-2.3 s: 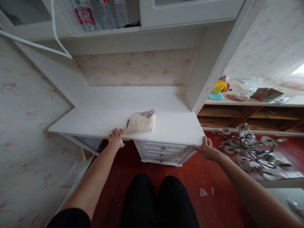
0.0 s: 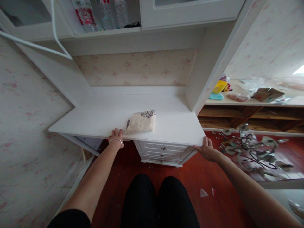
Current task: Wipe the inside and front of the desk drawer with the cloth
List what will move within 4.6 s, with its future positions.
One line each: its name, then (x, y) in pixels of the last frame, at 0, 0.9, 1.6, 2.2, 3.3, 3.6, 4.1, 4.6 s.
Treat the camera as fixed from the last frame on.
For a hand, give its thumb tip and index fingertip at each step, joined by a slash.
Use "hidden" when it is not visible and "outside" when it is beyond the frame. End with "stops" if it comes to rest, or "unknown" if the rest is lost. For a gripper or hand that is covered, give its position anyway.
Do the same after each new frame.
wooden drawer with white front: (164, 147) (164, 147) (164, 147) (164, 147) (164, 147) (163, 147) (166, 150) (167, 167)
right hand: (201, 151)/(193, 140) (200, 151)/(194, 141) (199, 152)/(194, 141) (199, 152)/(194, 141) (174, 156)/(174, 151) (163, 150)/(162, 148) (163, 153)/(163, 156) (167, 196)/(161, 190)

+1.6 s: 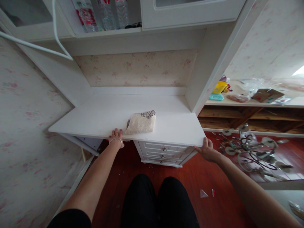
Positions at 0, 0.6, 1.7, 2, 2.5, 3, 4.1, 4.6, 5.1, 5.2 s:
wooden drawer with white front: (164, 148) (164, 148) (164, 148) (163, 148) (167, 150) (167, 168) (163, 183) (161, 179) stops
left hand: (123, 146)/(120, 130) (123, 146)/(120, 130) (123, 146)/(120, 130) (124, 146)/(120, 130) (124, 146)/(120, 130) (123, 146)/(121, 135) (139, 202)/(140, 210) (140, 200)/(140, 207) stops
right hand: (199, 153)/(194, 142) (199, 153)/(194, 142) (174, 156)/(174, 151) (163, 150)/(162, 149) (163, 153)/(163, 156) (167, 197)/(161, 191) unknown

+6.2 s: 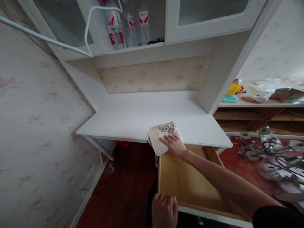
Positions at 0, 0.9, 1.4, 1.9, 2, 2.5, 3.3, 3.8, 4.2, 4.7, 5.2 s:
cream cloth with dark pattern: (164, 137) (174, 158) (196, 160) (200, 186) (200, 185) (173, 176) (173, 154) (196, 162) (186, 168) (173, 177) (171, 154)
right hand: (169, 145)/(160, 138) (175, 162)/(167, 157) (202, 168)/(195, 163) (213, 203)/(204, 197) (213, 204)/(204, 198) (174, 201)/(169, 191) (173, 161)/(166, 154) (208, 174)/(198, 165) unknown

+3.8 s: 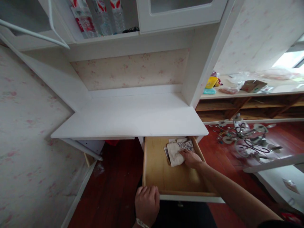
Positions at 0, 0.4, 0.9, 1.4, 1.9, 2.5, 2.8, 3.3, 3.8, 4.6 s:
cream cloth with dark pattern: (179, 151) (170, 158) (158, 168) (157, 147) (165, 147) (181, 167) (183, 168) (158, 167) (158, 146) (165, 160)

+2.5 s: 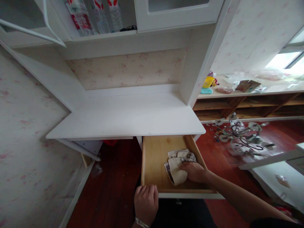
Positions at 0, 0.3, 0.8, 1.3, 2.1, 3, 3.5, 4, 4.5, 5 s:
cream cloth with dark pattern: (180, 165) (181, 166) (156, 166) (156, 145) (163, 159) (155, 150) (167, 145) (186, 156) (189, 177) (150, 174)
right hand: (188, 175)/(180, 171) (184, 175)/(182, 174) (156, 180)/(152, 176) (153, 153)/(152, 148) (162, 154)/(162, 154) (154, 151)/(154, 154) (170, 148)/(170, 150) (186, 157)/(186, 156) (185, 178)/(181, 172) (147, 170)/(145, 171)

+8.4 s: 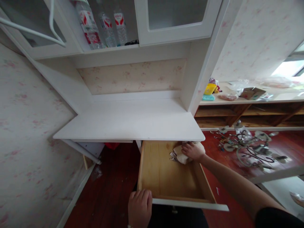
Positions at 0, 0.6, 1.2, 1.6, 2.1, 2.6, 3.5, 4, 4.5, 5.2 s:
cream cloth with dark pattern: (186, 153) (201, 172) (182, 184) (140, 183) (175, 164) (208, 183) (180, 151) (182, 148) (185, 146) (143, 147)
wooden drawer with white front: (173, 173) (172, 169) (170, 168) (172, 169) (155, 160) (168, 147) (165, 143) stops
left hand: (149, 194)/(151, 197) (155, 198)/(153, 186) (144, 205)/(143, 212) (146, 204)/(149, 196) (148, 179)/(147, 171) (150, 155)/(149, 148) (130, 131)/(128, 129) stops
right hand: (187, 153)/(184, 152) (210, 179)/(201, 166) (181, 195)/(170, 182) (132, 194)/(128, 184) (186, 158)/(181, 156) (217, 182)/(211, 176) (180, 147)/(180, 145) unknown

